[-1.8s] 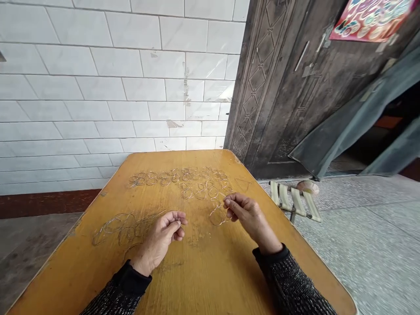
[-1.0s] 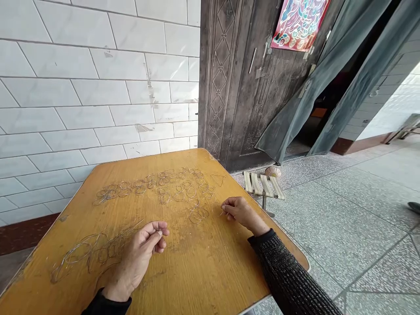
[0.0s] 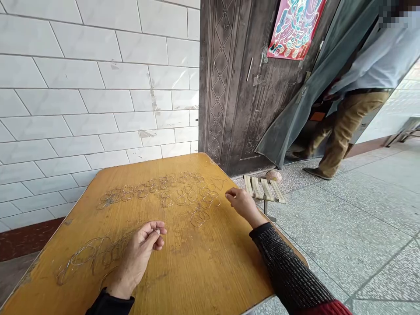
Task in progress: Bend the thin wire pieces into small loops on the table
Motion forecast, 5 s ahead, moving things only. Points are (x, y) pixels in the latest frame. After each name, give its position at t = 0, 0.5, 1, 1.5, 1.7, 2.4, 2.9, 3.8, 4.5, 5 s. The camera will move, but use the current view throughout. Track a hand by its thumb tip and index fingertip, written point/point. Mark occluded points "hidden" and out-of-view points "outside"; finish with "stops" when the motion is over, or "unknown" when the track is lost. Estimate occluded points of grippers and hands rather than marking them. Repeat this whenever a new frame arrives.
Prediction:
thin wire loop: (220, 199) (215, 198) (215, 197) (219, 196) (221, 197) (217, 202) (217, 206) (225, 198) (224, 205) (224, 205)
left hand: (162, 229)/(164, 227) (164, 232)/(167, 229) (165, 233)/(168, 230) (167, 234)/(170, 234) (168, 234)/(171, 235) (170, 235)/(173, 236) (170, 235)/(173, 237) (170, 236)/(174, 237) (171, 235)/(173, 237) (116, 225)/(119, 222)
right hand: (228, 195)/(226, 198) (221, 196)/(217, 198) (222, 189)/(218, 192) (229, 192)/(226, 191) (232, 196)/(229, 198) (220, 205)/(219, 207) (221, 204)/(216, 207) (230, 193)/(227, 197) (232, 190)/(227, 193) (184, 221)/(180, 224)

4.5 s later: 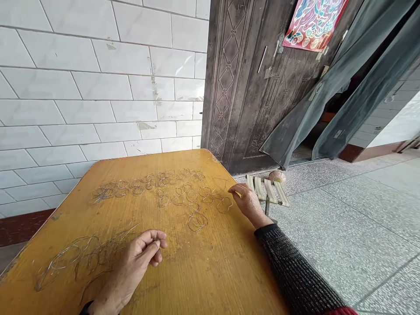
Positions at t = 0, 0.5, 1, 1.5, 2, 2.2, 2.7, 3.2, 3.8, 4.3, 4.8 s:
thin wire piece: hidden hidden hidden hidden hidden (111, 296) (116, 300) outside (167, 221) (158, 239) (160, 237)
left hand: (164, 241)/(167, 242) (101, 229)/(105, 224) (95, 275)/(99, 270) (101, 282)/(109, 281) outside/(95, 302) outside/(89, 314) outside outside (157, 231)/(155, 226) (158, 236)/(157, 236) (154, 235)/(156, 238)
right hand: (235, 192)/(229, 194) (180, 225)/(176, 228) (150, 254)/(149, 261) (151, 254)/(151, 261) (140, 270)/(131, 270) (139, 268)/(129, 266) (144, 265)/(138, 267) (125, 311)/(135, 314) (180, 214)/(176, 218) (159, 242)/(163, 249) (164, 237)/(161, 238)

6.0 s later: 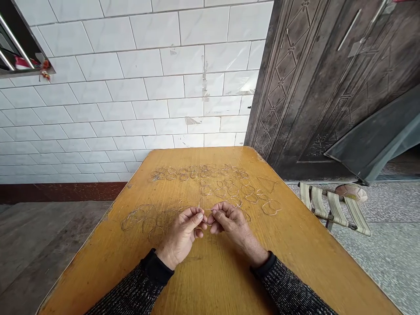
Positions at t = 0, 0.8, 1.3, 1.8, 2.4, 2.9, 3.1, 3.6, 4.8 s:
thin wire piece: (207, 216) (217, 220) (215, 221) (214, 223) (210, 222) (207, 218) (209, 216) (213, 235) (212, 218)
left hand: (205, 215)/(203, 216) (208, 220)/(210, 225) (207, 217)/(207, 229) (205, 222)/(204, 232) (203, 214)/(201, 226) (203, 216)/(200, 227) (205, 221)/(200, 232) (211, 236)/(205, 246) (210, 219)/(208, 217)
right hand: (212, 209)/(214, 213) (217, 224)/(210, 224) (216, 221)/(209, 224) (210, 224)/(207, 220) (208, 222)/(203, 210) (216, 214)/(210, 220) (221, 204)/(215, 207) (218, 211)/(208, 203) (221, 208)/(213, 202)

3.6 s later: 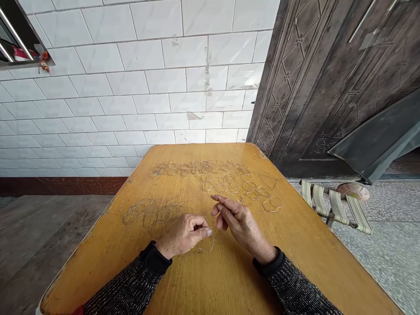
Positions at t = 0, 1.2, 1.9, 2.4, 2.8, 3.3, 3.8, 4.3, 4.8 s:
thin wire piece: (213, 230) (213, 213) (204, 206) (206, 209) (207, 210) (205, 209) (207, 211) (203, 212) (205, 216)
left hand: (211, 231)/(205, 241) (210, 214)/(208, 212) (199, 204)/(196, 207) (206, 213)/(201, 215) (206, 209)/(201, 209) (205, 208)/(203, 211) (209, 213)/(206, 215) (201, 205)/(200, 213) (203, 209)/(199, 214)
right hand: (219, 206)/(208, 198) (221, 204)/(214, 197) (212, 207)/(203, 204) (218, 215)/(206, 208) (216, 213)/(207, 209) (216, 215)/(205, 211) (216, 216)/(206, 213) (207, 216)/(202, 212) (208, 214)/(201, 214)

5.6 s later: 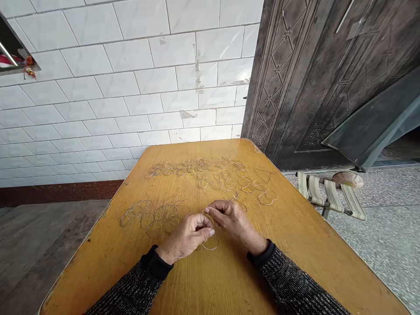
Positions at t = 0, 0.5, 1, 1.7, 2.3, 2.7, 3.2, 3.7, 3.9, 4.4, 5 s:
thin wire piece: (210, 228) (211, 218) (207, 216) (209, 217) (203, 212) (204, 213) (207, 219) (206, 218) (206, 218) (201, 211) (196, 211)
left hand: (214, 232)/(210, 236) (209, 226)/(206, 227) (206, 218)/(206, 217) (205, 218)/(205, 218) (198, 208)/(197, 214) (200, 209)/(200, 215) (203, 213)/(200, 211) (202, 209)/(198, 209) (201, 209)/(198, 209) (197, 204)/(194, 209) (193, 202)/(192, 206)
right hand: (207, 208)/(213, 222) (210, 200)/(210, 208) (207, 208)/(213, 217) (210, 205)/(218, 214) (207, 208)/(214, 218) (207, 211)/(215, 218) (208, 212)/(214, 219) (206, 210)/(214, 219) (205, 210)/(214, 219) (201, 214)/(211, 222) (200, 218)/(202, 218)

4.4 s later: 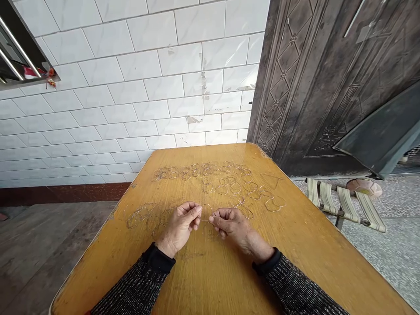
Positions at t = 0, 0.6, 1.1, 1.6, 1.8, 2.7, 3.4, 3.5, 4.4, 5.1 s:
thin wire piece: (206, 215) (202, 215) (204, 216) (208, 217) (207, 216) (208, 214) (216, 225) (217, 226) (215, 218) (216, 215)
left hand: (202, 208)/(199, 213) (199, 206)/(197, 210) (200, 208)/(199, 213) (208, 214)/(208, 218) (206, 214)/(204, 217) (204, 214)/(203, 214) (213, 228)/(211, 227) (216, 232)/(214, 230) (218, 224)/(218, 234) (212, 216)/(213, 222)
right hand: (207, 218)/(216, 227) (205, 223)/(208, 223) (207, 219)/(212, 227) (207, 218)/(210, 227) (208, 217)/(209, 224) (210, 212)/(213, 220) (212, 210)/(212, 213) (211, 213)/(214, 219) (215, 209)/(216, 217) (218, 202)/(219, 211)

